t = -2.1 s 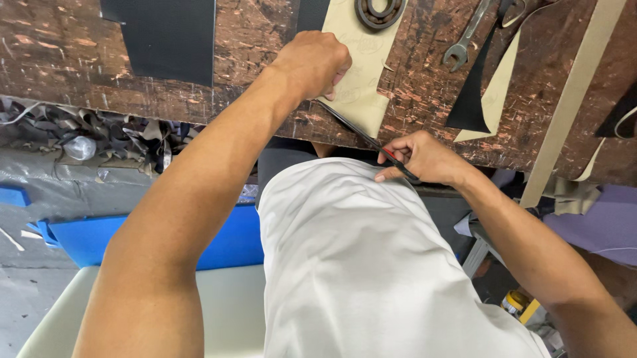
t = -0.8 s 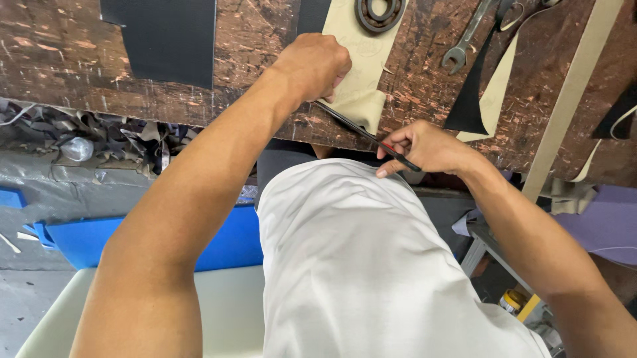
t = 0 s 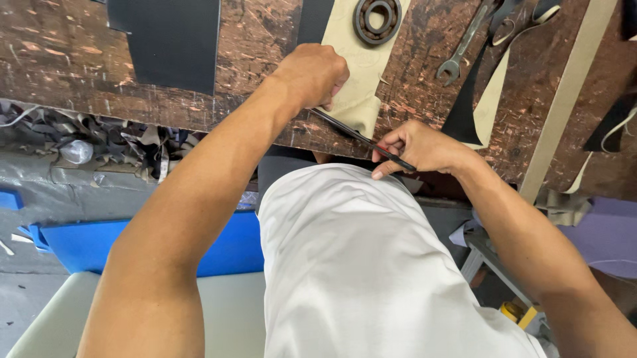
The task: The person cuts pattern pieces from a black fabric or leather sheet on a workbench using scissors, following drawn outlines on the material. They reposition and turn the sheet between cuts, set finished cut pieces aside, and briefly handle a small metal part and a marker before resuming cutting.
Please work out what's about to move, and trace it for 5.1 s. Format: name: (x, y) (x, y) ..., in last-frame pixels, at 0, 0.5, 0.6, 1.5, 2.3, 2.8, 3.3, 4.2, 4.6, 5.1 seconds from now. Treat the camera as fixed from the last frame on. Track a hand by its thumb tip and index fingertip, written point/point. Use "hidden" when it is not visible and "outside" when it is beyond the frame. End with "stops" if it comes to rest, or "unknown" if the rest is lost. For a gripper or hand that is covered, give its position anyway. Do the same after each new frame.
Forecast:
red and black handled scissors: (364, 140) (360, 153) (374, 166) (391, 155) (407, 175) (413, 158) (415, 158) (421, 164) (421, 150) (423, 139)
U-shaped beige-backed leather piece: (361, 65) (360, 56) (359, 52) (355, 47) (354, 50) (354, 52) (354, 51) (351, 50) stops
left hand: (325, 104)/(328, 93) (324, 103)/(328, 91) (324, 102)/(328, 91) (347, 132)/(340, 103) (350, 137)/(362, 133) (358, 141)/(364, 133) (361, 140)/(363, 134) (357, 133)/(360, 131) stops
right hand: (374, 178)/(379, 166) (377, 192)/(381, 176) (397, 205)/(395, 185) (387, 196)/(394, 181) (413, 210)/(418, 189) (428, 191)/(433, 164) (432, 191)/(435, 165) (442, 196)/(436, 182) (449, 181)/(440, 159) (453, 164)/(439, 135)

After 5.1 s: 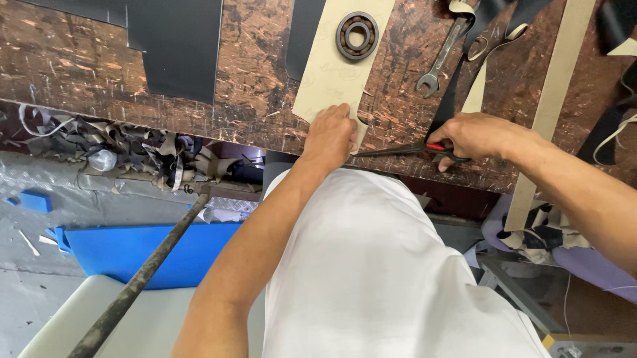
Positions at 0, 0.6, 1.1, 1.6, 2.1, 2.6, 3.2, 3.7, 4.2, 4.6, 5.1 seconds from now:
red and black handled scissors: (412, 149) (418, 152) (442, 119) (446, 122) stops
round metal ball bearing: (356, 36) (356, 36) (356, 36) (356, 38) (376, 44) (398, 47) stops
U-shaped beige-backed leather piece: (339, 70) (343, 64) (341, 63) (346, 39) stops
left hand: (348, 142)/(350, 139) (346, 138)/(349, 137) (344, 145)/(344, 140) (296, 132)/(301, 125) (91, 28)/(69, 5) outside (45, 11)/outside outside outside outside outside
right hand: (440, 172)/(428, 146) (440, 176)/(437, 144) (439, 159)/(462, 128) (351, 69)/(374, 19) (356, 51)/(393, 18) outside outside outside outside outside outside

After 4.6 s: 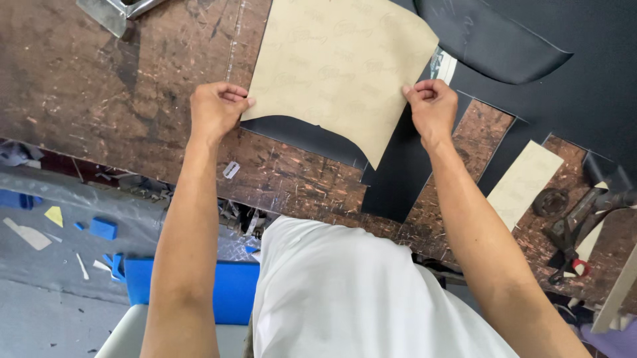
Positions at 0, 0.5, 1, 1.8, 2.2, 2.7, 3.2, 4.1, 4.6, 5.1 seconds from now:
round metal ball bearing: (549, 202) (549, 202) (549, 202) (549, 202) (549, 202) (549, 202) (549, 202) (549, 202) (554, 204) (454, 124)
crescent-shaped black and beige leather piece: (490, 45) (490, 45) (490, 45) (490, 45) (535, 42) (540, 26) stops
printed paper template: (444, 64) (444, 64) (444, 64) (449, 62) (488, 1) (494, 36) stops
left hand: (253, 98)/(246, 91) (254, 99)/(248, 92) (253, 101)/(247, 93) (253, 98)/(246, 90) (253, 98)/(246, 90) (253, 98)/(246, 91) (252, 98)/(247, 90) (288, 114)/(270, 85) (328, 127)/(318, 103) (320, 140)/(318, 108)
right hand: (401, 81)/(411, 83) (404, 80)/(411, 85) (403, 80)/(410, 87) (412, 79)/(425, 69) (453, 39)/(498, 5) (381, 115)/(396, 74) (375, 118)/(394, 76) (529, 220)/(574, 206) (530, 207)/(569, 179) (439, 140)/(470, 103)

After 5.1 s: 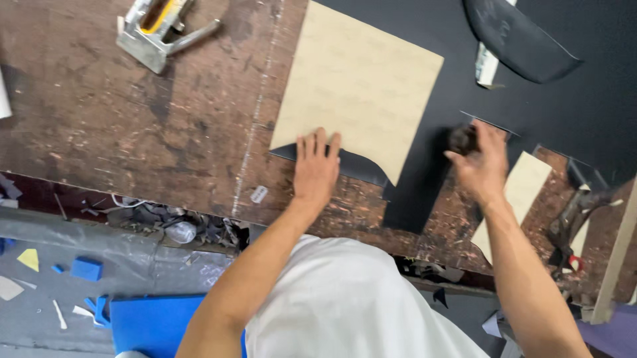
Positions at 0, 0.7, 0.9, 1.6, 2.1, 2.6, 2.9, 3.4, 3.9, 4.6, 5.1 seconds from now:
red and black handled scissors: (562, 245) (562, 245) (562, 245) (561, 245) (578, 254) (581, 266) stops
round metal ball bearing: (462, 140) (354, 76) stops
steel open-ended wrench: (570, 210) (570, 210) (570, 210) (570, 210) (570, 210) (570, 210) (562, 213) (428, 172) (406, 113) stops
U-shaped beige-backed leather piece: (520, 194) (520, 194) (520, 194) (520, 194) (520, 194) (520, 194) (520, 194) (520, 194) (520, 194) (511, 232) (489, 238)
left hand: (339, 160)/(337, 131) (334, 166)/(334, 136) (331, 162)/(328, 134) (363, 209)/(361, 187) (359, 208)/(358, 185) (359, 207)/(357, 184) (358, 208)/(358, 184) (353, 213)/(354, 189) (347, 213)/(346, 191) (431, 246)/(432, 221) (460, 256)/(488, 235)
right hand: (447, 155)/(474, 121) (430, 137)/(457, 111) (507, 197)/(533, 189) (549, 250)/(584, 236) (565, 259)/(581, 253) (558, 206)/(576, 206) (546, 214)/(552, 218) (419, 180)/(419, 173) (428, 165)/(438, 151) (495, 252)/(496, 248) (464, 253)/(462, 241)

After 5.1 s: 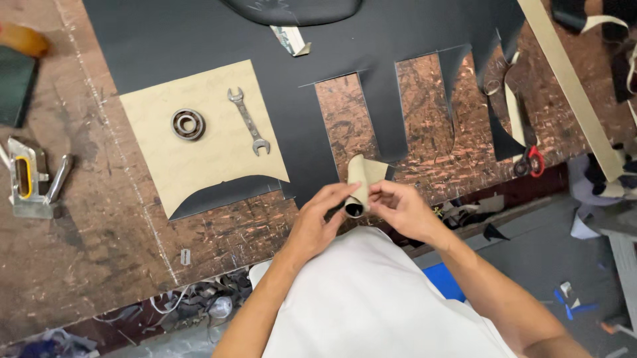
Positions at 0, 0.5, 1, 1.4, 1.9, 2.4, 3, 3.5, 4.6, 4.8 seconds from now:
U-shaped beige-backed leather piece: (362, 182) (361, 205) (362, 206) (358, 210) (365, 201) (318, 64) (325, 57) (327, 61) (467, 12) outside
left hand: (349, 214)/(356, 180) (354, 213)/(372, 193) (348, 223)/(384, 203) (351, 221)/(371, 206) (341, 214)/(340, 207) (257, 96)/(240, 81) (295, 131)/(278, 105) (294, 163)/(275, 147) (301, 171)/(302, 160) (261, 211)/(260, 202)
right hand: (367, 205)/(361, 195) (362, 193)/(347, 171) (364, 201)/(347, 172) (359, 210)/(345, 190) (380, 199)/(373, 190) (364, 43)/(376, 9) (384, 89)/(386, 88) (395, 109)/(398, 107) outside outside

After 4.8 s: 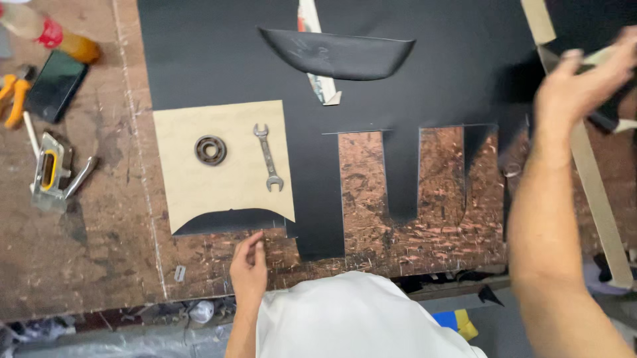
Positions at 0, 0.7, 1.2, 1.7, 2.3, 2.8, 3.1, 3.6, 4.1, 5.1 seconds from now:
red and black handled scissors: (540, 225) (540, 225) (540, 225) (540, 225) (540, 225) (540, 225) (540, 225) (540, 225) (538, 240) (392, 266)
U-shaped beige-backed leather piece: (587, 75) (570, 58) (570, 58) (570, 58) (570, 58) (570, 58) (570, 58) (570, 58) hidden hidden
crescent-shaped black and beige leather piece: (336, 56) (322, 89) (323, 176) (316, 191) (308, 186) (314, 180) (312, 171) (324, 184) stops
left hand: (262, 244)/(263, 234) (277, 243)/(278, 233) (310, 233)/(316, 223) (310, 258)/(318, 254) (296, 176)/(299, 151) (331, 216)/(325, 185) (327, 206)/(318, 175) (322, 232)/(317, 207) (253, 257)/(239, 242) (109, 179)/(44, 165)
right hand: (539, 52)/(584, 28) (342, 132)/(340, 126) (342, 230)/(332, 225) (325, 254)/(300, 236) (313, 202)/(322, 190) (330, 214)/(329, 204) (332, 215)/(329, 204) (514, 215)/(528, 208) (525, 242)/(547, 229) (384, 303)/(385, 281)

